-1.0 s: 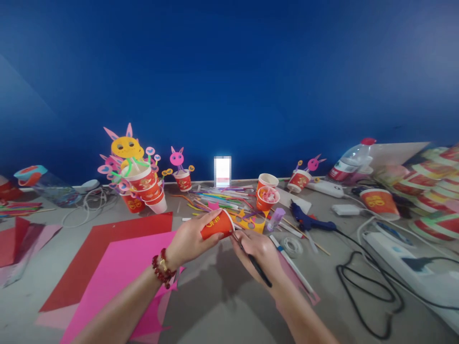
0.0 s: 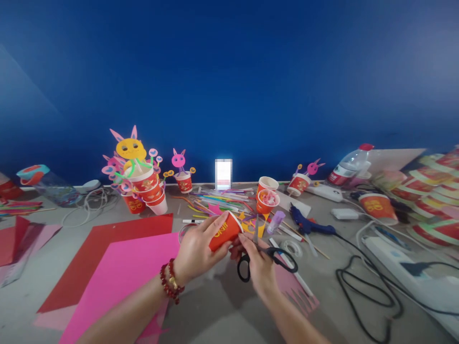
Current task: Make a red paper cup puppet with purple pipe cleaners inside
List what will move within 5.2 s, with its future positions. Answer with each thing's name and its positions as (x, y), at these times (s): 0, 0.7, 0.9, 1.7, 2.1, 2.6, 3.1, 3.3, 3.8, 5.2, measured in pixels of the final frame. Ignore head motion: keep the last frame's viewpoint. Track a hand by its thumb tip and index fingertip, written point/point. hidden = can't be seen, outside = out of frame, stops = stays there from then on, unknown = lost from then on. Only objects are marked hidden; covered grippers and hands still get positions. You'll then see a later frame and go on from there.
red paper cup: (225, 232) (224, 238) (224, 240) (222, 238) (221, 237) (218, 236) (219, 236) (218, 235) (219, 236) (213, 230)
black-handled scissors: (258, 250) (254, 264) (255, 265) (257, 261) (258, 264) (255, 263) (256, 264) (254, 264) (254, 265) (264, 264)
left hand: (228, 241)/(228, 210) (228, 239)/(224, 211) (229, 240)/(226, 219) (222, 236)/(217, 219) (219, 233)/(214, 214) (218, 234)/(212, 213) (221, 235)/(213, 214) (219, 233)/(211, 214) (220, 235)/(212, 215) (212, 223)/(207, 211)
right hand: (241, 234)/(236, 247) (235, 245)/(236, 262) (235, 246)/(236, 264) (236, 245)/(234, 265) (239, 246)/(237, 268) (234, 244)/(234, 265) (237, 245)/(235, 267) (237, 245)/(235, 266) (233, 244)/(229, 263) (245, 241)/(241, 260)

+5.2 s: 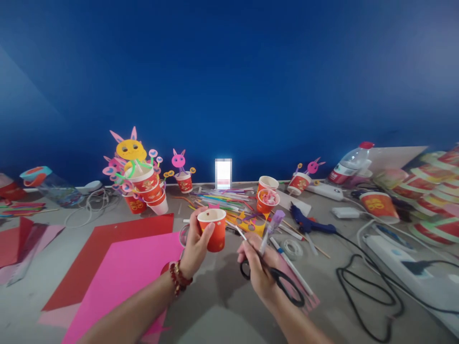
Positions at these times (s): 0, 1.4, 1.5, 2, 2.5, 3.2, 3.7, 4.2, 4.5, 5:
red paper cup: (213, 229) (217, 245) (217, 245) (217, 245) (217, 245) (217, 245) (217, 256) (213, 255) (214, 254) (206, 248)
black-handled scissors: (262, 263) (257, 258) (259, 263) (256, 263) (271, 282) (249, 285) stops
right hand: (244, 240)/(241, 259) (245, 231)/(239, 243) (243, 233)/(238, 245) (241, 234)/(236, 247) (247, 251)/(251, 264) (256, 260)/(251, 259) (225, 255)/(227, 234) (227, 255)/(226, 235) (232, 263)/(226, 246) (274, 231)/(273, 222)

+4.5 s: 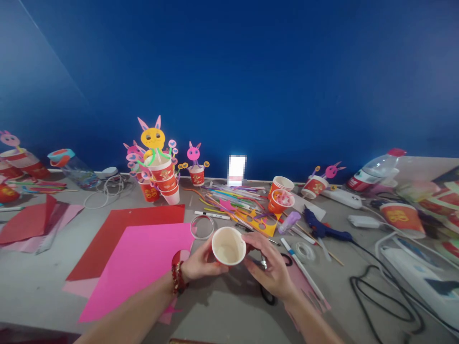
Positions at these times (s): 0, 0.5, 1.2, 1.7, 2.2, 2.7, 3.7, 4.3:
red paper cup: (228, 247) (219, 241) (239, 286) (231, 262) (218, 239) (209, 227) (204, 221) (208, 225)
black-handled scissors: (267, 271) (267, 271) (267, 271) (267, 271) (267, 279) (255, 272) (226, 265) (224, 258)
left hand: (228, 271)/(231, 235) (219, 239)/(226, 234) (237, 323)/(249, 274) (232, 271)/(239, 251) (215, 231)/(227, 241) (207, 222)/(217, 222) (200, 214)/(213, 220) (202, 216)/(219, 226)
right hand: (246, 258)/(242, 240) (293, 231)/(291, 223) (240, 234)/(237, 234) (253, 217)/(249, 218) (276, 261)/(264, 257) (269, 258)/(256, 255) (229, 258)/(231, 263) (226, 257)/(223, 257)

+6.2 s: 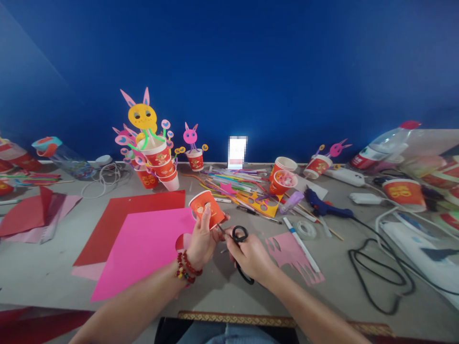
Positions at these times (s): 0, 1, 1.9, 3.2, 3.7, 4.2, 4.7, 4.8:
red paper cup: (208, 210) (214, 213) (220, 210) (218, 214) (222, 210) (217, 214) (222, 211) (222, 212)
black-handled scissors: (237, 245) (238, 241) (248, 242) (242, 245) (243, 245) (241, 246) (245, 244) (244, 243)
left hand: (216, 206)/(218, 208) (216, 208)/(231, 218) (222, 214)/(230, 212) (219, 207)/(231, 213) (217, 210)/(231, 210) (216, 208)/(226, 206) stops
right hand: (228, 236)/(224, 245) (227, 232)/(229, 250) (235, 225)/(230, 240) (230, 232)/(229, 246) stops

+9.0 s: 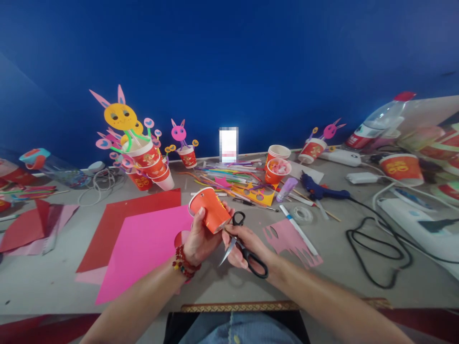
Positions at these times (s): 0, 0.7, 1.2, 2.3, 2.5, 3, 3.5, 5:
red paper cup: (210, 210) (210, 207) (215, 212) (225, 218) (220, 213) (209, 217) (213, 213) (211, 212)
black-handled scissors: (239, 243) (241, 241) (235, 240) (258, 233) stops
left hand: (206, 205)/(218, 202) (204, 202)/(217, 199) (211, 205)/(223, 207) (227, 233)/(218, 202) (225, 227)/(216, 201) (216, 228)/(203, 202) (216, 223)/(205, 198) (190, 217)/(197, 213)
right hand: (225, 226)/(224, 241) (227, 227)/(228, 241) (228, 235)/(228, 241) unknown

